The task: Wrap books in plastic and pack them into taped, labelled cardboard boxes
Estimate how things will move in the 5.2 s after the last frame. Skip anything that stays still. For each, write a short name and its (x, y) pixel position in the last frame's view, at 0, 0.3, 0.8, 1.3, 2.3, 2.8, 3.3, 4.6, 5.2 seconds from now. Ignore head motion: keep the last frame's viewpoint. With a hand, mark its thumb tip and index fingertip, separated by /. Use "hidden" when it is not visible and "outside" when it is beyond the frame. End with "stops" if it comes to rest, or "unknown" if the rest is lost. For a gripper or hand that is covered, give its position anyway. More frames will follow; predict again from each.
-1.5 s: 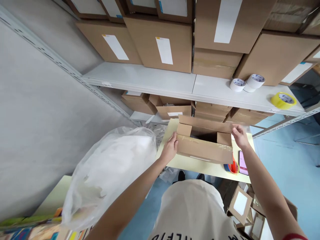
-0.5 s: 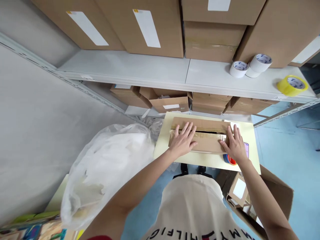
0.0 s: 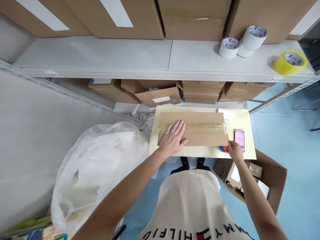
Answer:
brown cardboard box: (193, 129) (193, 128) (184, 118) (194, 140) (192, 140) (192, 140) hidden (178, 130) (179, 129)
blue and orange tape dispenser: (225, 147) (225, 145) (229, 137) (196, 139) (194, 138) (197, 137) (198, 137) (223, 128) (226, 134)
left hand: (186, 137)/(185, 123) (185, 132)/(186, 122) (180, 121)/(177, 111) (186, 145)/(189, 132) unknown
right hand: (228, 141)/(228, 140) (220, 144)/(222, 145) (229, 141)/(228, 141) (204, 123)/(213, 133) (202, 127)/(214, 134) (203, 127)/(216, 135) (203, 127)/(216, 136) (222, 121)/(229, 128) (216, 127)/(220, 127)

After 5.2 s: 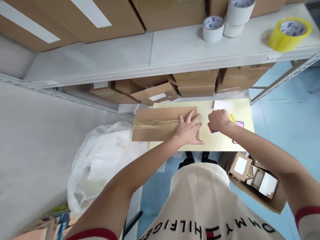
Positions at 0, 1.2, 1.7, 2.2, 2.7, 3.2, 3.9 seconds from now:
brown cardboard box: (166, 124) (162, 117) (167, 117) (172, 124) (172, 121) (189, 123) (196, 129)
blue and orange tape dispenser: (215, 127) (217, 132) (216, 135) (216, 135) (218, 132) (222, 135) (220, 139)
left hand: (203, 143)/(201, 127) (150, 133)/(132, 127) (145, 128)/(148, 127) unknown
right hand: (206, 120)/(211, 120) (216, 139)/(218, 134) (197, 118)/(199, 115) (194, 124)/(196, 123) (209, 140)/(218, 136) (221, 141)/(220, 144) (223, 139)/(215, 146)

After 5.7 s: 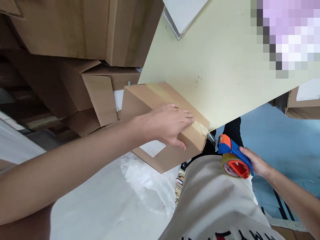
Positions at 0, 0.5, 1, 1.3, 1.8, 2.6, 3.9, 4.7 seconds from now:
brown cardboard box: hidden (143, 131) (138, 121) (144, 119) (146, 113) (147, 122) (147, 119) (140, 113)
blue and orange tape dispenser: (235, 157) (204, 112) (174, 60) (215, 112) (218, 143) (229, 98) (190, 67) (205, 84)
right hand: (235, 146)/(234, 155) (206, 93)/(200, 105) (177, 66)/(170, 40) (227, 121)/(209, 92) (221, 153)/(225, 126) (240, 116)/(226, 82) (208, 90)/(191, 61) (210, 104)/(201, 75)

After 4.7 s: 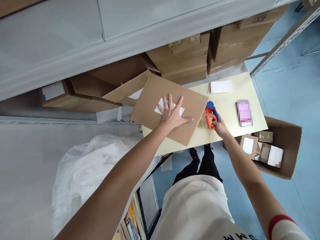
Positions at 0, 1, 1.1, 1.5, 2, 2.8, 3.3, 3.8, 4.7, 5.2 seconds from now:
brown cardboard box: (170, 109) (165, 110) (166, 110) (159, 115) (159, 115) (159, 115) (159, 115) (163, 113) (156, 118) (156, 117)
blue and orange tape dispenser: (211, 115) (193, 153) (197, 152) (205, 123) (194, 106) outside outside stops
left hand: (193, 121)/(182, 96) (200, 134)/(199, 109) (200, 129)/(196, 106) (163, 122)/(169, 119) (198, 118)/(184, 109) outside (113, 123)/(118, 121) (131, 137)/(142, 134) (118, 126)/(109, 120) (120, 127)/(123, 115)
right hand: (212, 124)/(211, 111) (201, 157)/(195, 145) (203, 157)/(195, 144) (217, 140)/(216, 118) (208, 133)/(199, 137) outside (208, 119)/(212, 103) (199, 131)/(196, 125) (188, 101)/(190, 91) (198, 102)/(198, 97)

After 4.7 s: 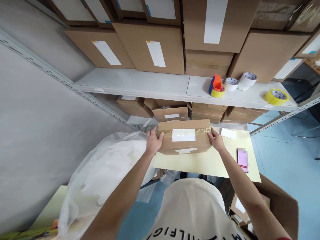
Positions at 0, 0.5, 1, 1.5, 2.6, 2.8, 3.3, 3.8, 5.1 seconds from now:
white adhesive label: hidden hidden hidden hidden hidden hidden (230, 120) (221, 119) (235, 126)
left hand: (163, 132)/(158, 127) (167, 133)/(171, 128) (224, 134)/(224, 129) (219, 133)/(216, 131) (221, 133)/(220, 130) (225, 132)/(225, 129) (231, 124)/(230, 124) (229, 126)/(230, 125) (239, 122)/(238, 121)
right hand: (208, 133)/(210, 129) (214, 136)/(213, 134) (229, 144)/(228, 140) (228, 140)/(226, 136) (235, 138)/(232, 139) (233, 134)/(233, 136) (233, 126)/(234, 124) (231, 127)/(228, 129) (240, 125)/(239, 121)

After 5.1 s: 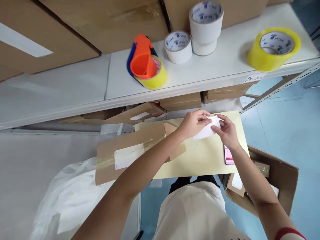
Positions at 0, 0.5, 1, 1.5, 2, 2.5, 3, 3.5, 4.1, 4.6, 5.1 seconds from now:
white adhesive label: (206, 128) (164, 188) outside outside outside outside (65, 232) (84, 182) (39, 229) (57, 205) (120, 161)
white label backing paper: hidden hidden hidden hidden hidden hidden (42, 209) (59, 149) hidden hidden hidden
left hand: (210, 122)/(209, 118) (151, 204)/(149, 191) outside outside outside outside (36, 223)/(31, 228) (35, 142)/(41, 141) (33, 224)/(46, 221) (25, 215)/(46, 203) (108, 162)/(102, 144)
right hand: (212, 127)/(214, 116) (176, 197)/(181, 193) outside outside outside outside outside/(109, 225) (88, 208)/(108, 203) outside/(45, 228) (68, 211)/(89, 195) (110, 165)/(132, 155)

